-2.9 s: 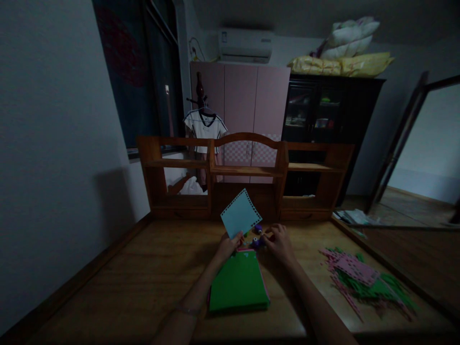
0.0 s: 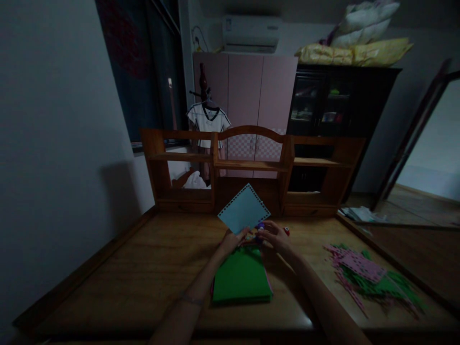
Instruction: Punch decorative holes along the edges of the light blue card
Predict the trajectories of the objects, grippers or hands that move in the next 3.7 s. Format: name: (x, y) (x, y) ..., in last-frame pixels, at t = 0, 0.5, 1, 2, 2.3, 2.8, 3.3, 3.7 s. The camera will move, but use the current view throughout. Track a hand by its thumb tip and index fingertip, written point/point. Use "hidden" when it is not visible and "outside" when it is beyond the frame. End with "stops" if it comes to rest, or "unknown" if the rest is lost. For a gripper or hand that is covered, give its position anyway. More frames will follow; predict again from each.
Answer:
right hand: (262, 232)/(262, 225) (262, 233)/(261, 224) (261, 233)/(260, 226) (260, 235)/(258, 231) stops

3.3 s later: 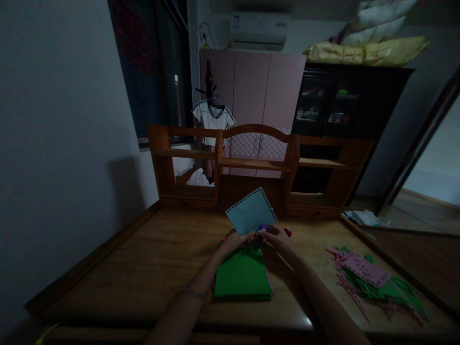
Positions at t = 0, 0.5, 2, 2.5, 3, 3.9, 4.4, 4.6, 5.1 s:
light blue card: (252, 213) (251, 215) hidden (251, 214) (250, 211) (244, 205) stops
right hand: (261, 232)/(261, 231) (261, 232)/(261, 232) (263, 231)/(265, 238) (261, 232)/(262, 234) (257, 237)/(254, 229) (257, 236)/(255, 230) (266, 223)/(259, 229) stops

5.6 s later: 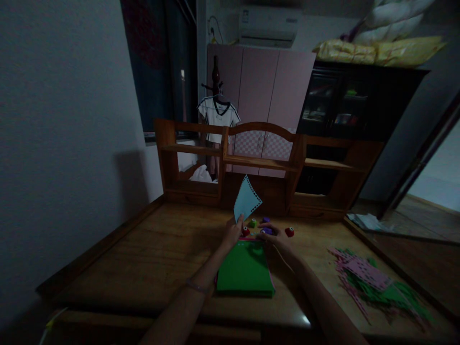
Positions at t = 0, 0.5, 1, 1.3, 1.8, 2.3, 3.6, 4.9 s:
purple craft punch: (267, 231) (267, 231) (271, 230) (275, 230) (277, 230) (276, 228) (265, 224) (266, 222)
right hand: (261, 234)/(261, 227) (267, 225)/(263, 227) (269, 223)/(265, 227) (272, 225)/(268, 226) (274, 224)/(269, 226) (274, 219)/(271, 225) (268, 228)/(267, 220) (272, 223)/(269, 219)

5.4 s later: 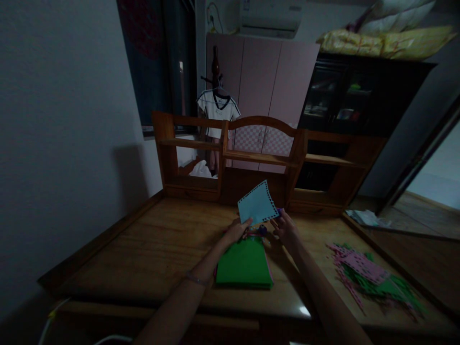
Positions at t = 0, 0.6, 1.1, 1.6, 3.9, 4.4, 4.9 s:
light blue card: (257, 204) (263, 210) (263, 210) (262, 210) (249, 197) (239, 196) (244, 198)
purple craft punch: (280, 213) (285, 211) (288, 210) (289, 211) (285, 212) (270, 217) (264, 219)
left hand: (252, 219)/(248, 231) (254, 223)/(248, 233) (253, 222)/(248, 233) (255, 222)/(250, 232) (247, 213)/(245, 225) (249, 214)/(248, 217) unknown
right hand: (281, 212)/(277, 211) (289, 209)/(282, 207) (293, 209)/(287, 207) (294, 209)/(288, 206) (291, 210)/(285, 209) (270, 221)/(270, 215) (266, 225)/(265, 218)

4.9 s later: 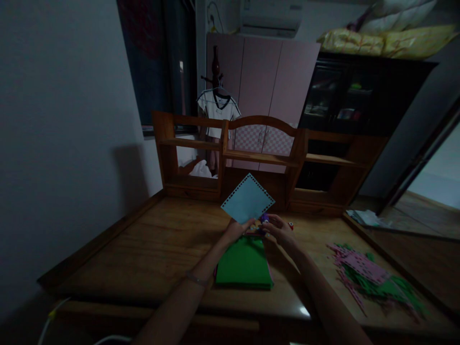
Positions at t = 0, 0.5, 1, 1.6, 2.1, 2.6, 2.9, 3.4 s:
light blue card: (244, 198) (249, 201) (249, 201) (231, 192) (226, 191) (220, 192) (216, 193) (241, 194)
purple craft punch: (264, 219) (265, 220) (266, 220) (293, 208) (289, 210) (268, 217) (254, 235) (259, 225)
right hand: (266, 225)/(266, 218) (267, 224)/(266, 217) (268, 222)/(267, 217) (299, 211)/(298, 209) (293, 212)/(292, 209) (269, 222)/(269, 216) (258, 243)/(256, 234) (262, 230)/(261, 223)

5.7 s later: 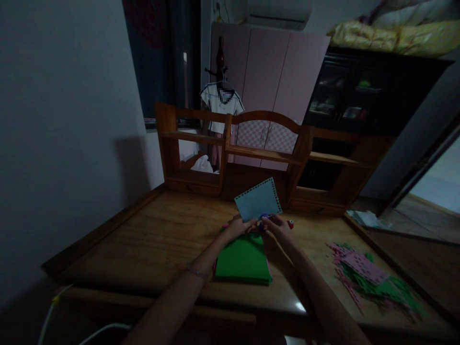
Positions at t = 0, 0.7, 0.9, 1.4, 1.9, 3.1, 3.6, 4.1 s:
light blue card: (260, 202) (259, 202) (259, 203) (260, 205) (263, 211) (255, 201) stops

